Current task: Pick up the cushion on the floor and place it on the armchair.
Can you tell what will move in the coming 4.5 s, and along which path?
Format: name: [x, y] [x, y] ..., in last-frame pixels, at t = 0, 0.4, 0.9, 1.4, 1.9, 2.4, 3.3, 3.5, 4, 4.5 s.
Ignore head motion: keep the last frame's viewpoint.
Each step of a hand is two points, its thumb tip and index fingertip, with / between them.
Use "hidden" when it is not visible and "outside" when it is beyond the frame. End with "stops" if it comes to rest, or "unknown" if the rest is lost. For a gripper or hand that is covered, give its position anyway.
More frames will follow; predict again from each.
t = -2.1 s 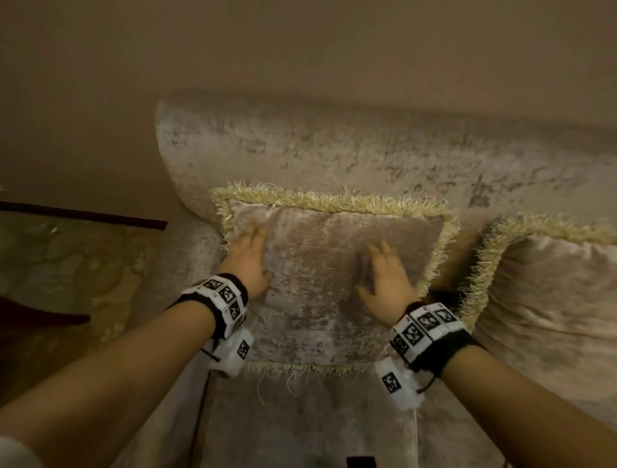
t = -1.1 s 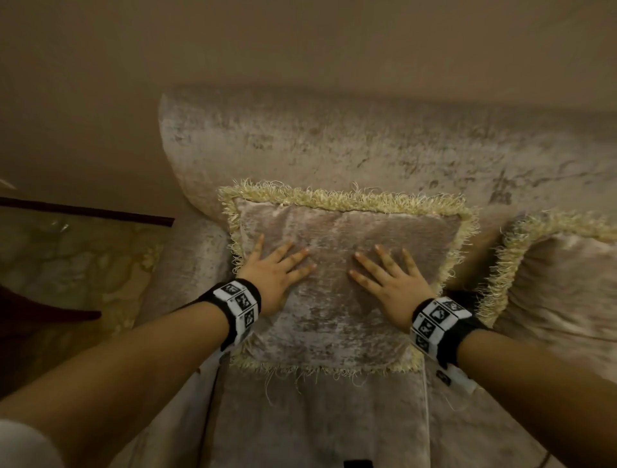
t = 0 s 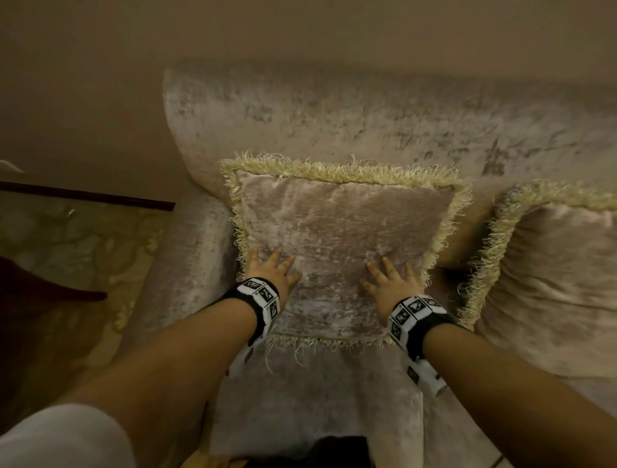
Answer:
left hand: [277, 300]/[300, 270] [297, 279]/[325, 242] [258, 263]/[288, 207] [5, 373]/[6, 287] outside unknown
right hand: [390, 302]/[361, 279] [385, 278]/[354, 252] [352, 248]/[305, 213] [132, 313]/[43, 295] outside outside unknown

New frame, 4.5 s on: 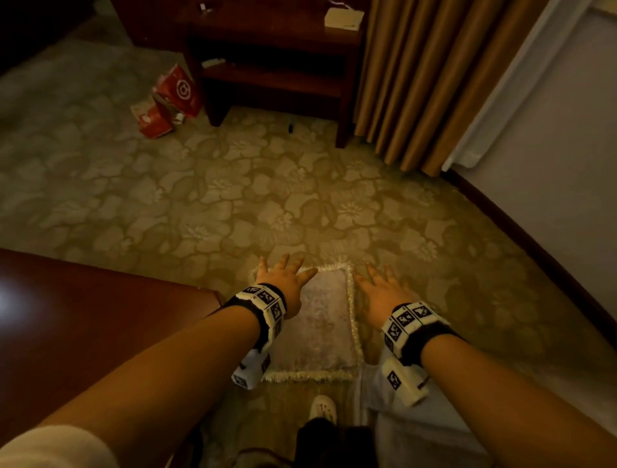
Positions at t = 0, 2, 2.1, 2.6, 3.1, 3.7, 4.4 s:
fringed taupe velvet cushion: [308, 323] [303, 321] [302, 316] [308, 263] [339, 204] [409, 214] outside
left hand: [297, 301]/[315, 267] [272, 310]/[270, 312] [271, 306]/[267, 307] [268, 257]/[267, 258] [280, 189]/[280, 192] [342, 168]/[342, 172] outside
right hand: [365, 309]/[354, 272] [334, 312]/[334, 313] [335, 308]/[333, 308] [351, 266]/[349, 267] [405, 210]/[405, 211] [512, 229]/[520, 229] outside

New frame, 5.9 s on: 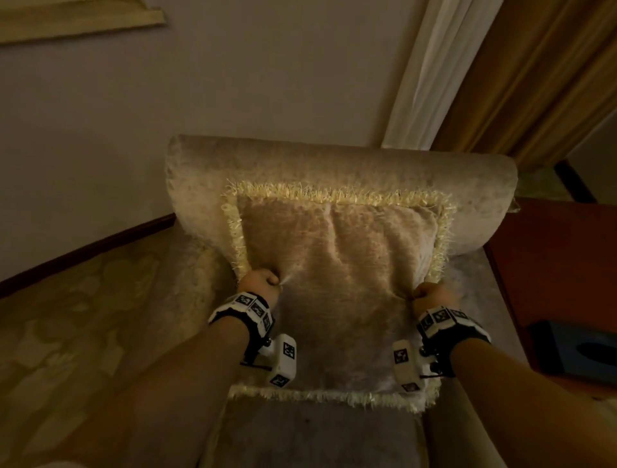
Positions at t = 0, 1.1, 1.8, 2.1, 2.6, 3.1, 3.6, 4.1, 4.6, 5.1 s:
fringed taupe velvet cushion: [337, 297] [337, 287] [334, 287] [334, 287] [334, 287] [334, 287] [334, 287] [324, 293] [335, 293] [337, 253]
left hand: [280, 286]/[278, 286] [321, 279]/[332, 254] [291, 292]/[308, 259] [296, 294]/[323, 264] [273, 313]/[300, 292] [279, 317]/[299, 282] [256, 263]/[249, 229] [232, 284]/[224, 252] [235, 293]/[229, 253] [263, 273]/[246, 231]
right hand: [418, 304]/[410, 301] [366, 282]/[363, 255] [375, 284]/[355, 253] [385, 299]/[350, 268] [394, 319]/[356, 296] [371, 310]/[350, 290] [316, 239]/[308, 210] [310, 251]/[307, 229] [324, 252]/[320, 246] [368, 215]/[363, 206]

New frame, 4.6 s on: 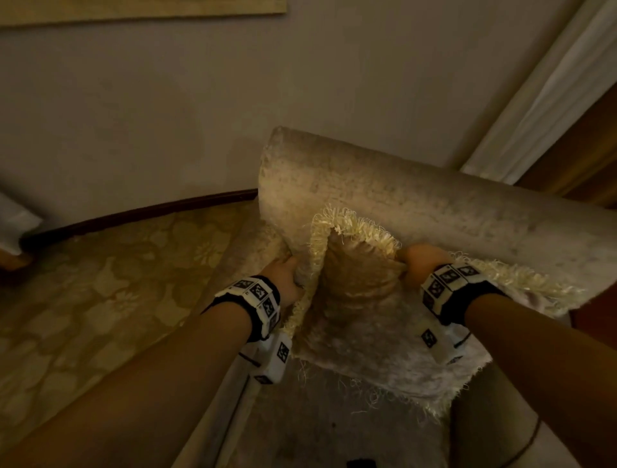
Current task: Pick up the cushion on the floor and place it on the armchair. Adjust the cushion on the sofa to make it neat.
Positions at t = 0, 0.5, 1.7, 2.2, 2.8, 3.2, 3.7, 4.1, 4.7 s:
fringed taupe velvet cushion: [400, 317] [416, 277] [416, 279] [400, 284] [395, 284] [398, 280] [392, 272] stops
left hand: [306, 291]/[305, 250] [346, 284]/[333, 236] [385, 242]/[378, 244] [377, 261]/[369, 234] [371, 270]/[362, 245] [404, 259]/[404, 216] [472, 299]/[486, 240] outside unknown
right hand: [403, 275]/[398, 266] [481, 259]/[475, 247] [524, 279]/[521, 273] [483, 273]/[485, 265] [474, 279]/[479, 258] [473, 272]/[493, 234] [508, 315]/[542, 269] outside unknown

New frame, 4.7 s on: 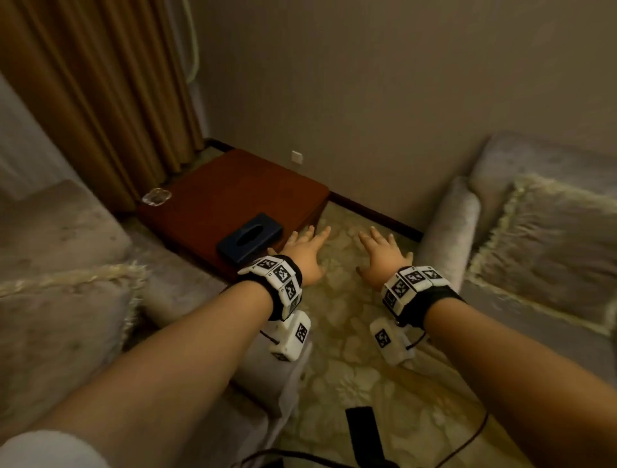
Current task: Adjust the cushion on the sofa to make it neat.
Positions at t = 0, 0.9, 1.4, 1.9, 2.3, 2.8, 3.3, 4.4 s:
fringed taupe velvet cushion: [554, 253] [554, 253] [554, 253] [554, 253] [554, 253] [554, 253] [564, 259] outside
left hand: [330, 268]/[333, 227] [525, 240]/[542, 212] [565, 220]/[583, 196] [611, 211]/outside [601, 209]/[598, 189] [554, 210]/[555, 195] [531, 221]/[525, 207] [571, 181]/[561, 177]
right hand: [360, 268]/[362, 232] [550, 258]/[568, 233] [600, 240]/[616, 221] outside outside [600, 211]/[594, 196] [593, 217]/[584, 217] outside

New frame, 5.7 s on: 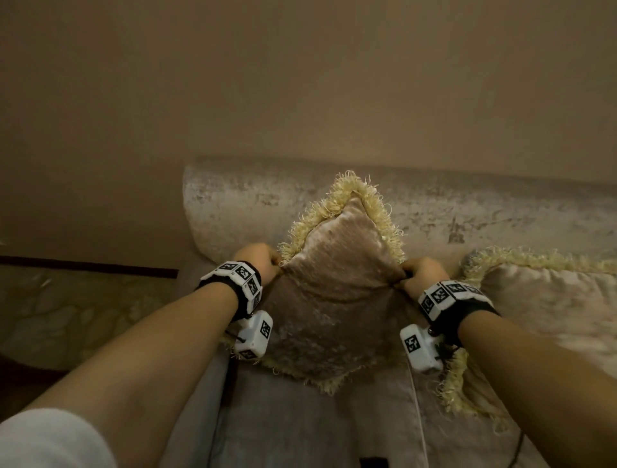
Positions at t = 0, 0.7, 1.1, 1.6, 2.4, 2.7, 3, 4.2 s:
fringed taupe velvet cushion: [333, 290] [323, 290] [320, 290] [320, 298] stops
left hand: [281, 269]/[272, 276] [280, 274]/[273, 271] [272, 283]/[271, 254] [303, 311]/[305, 260] outside outside outside [588, 315]/[578, 271]
right hand: [398, 285]/[396, 284] [365, 287]/[368, 272] [355, 303]/[380, 263] [373, 332]/[401, 288] outside outside outside outside

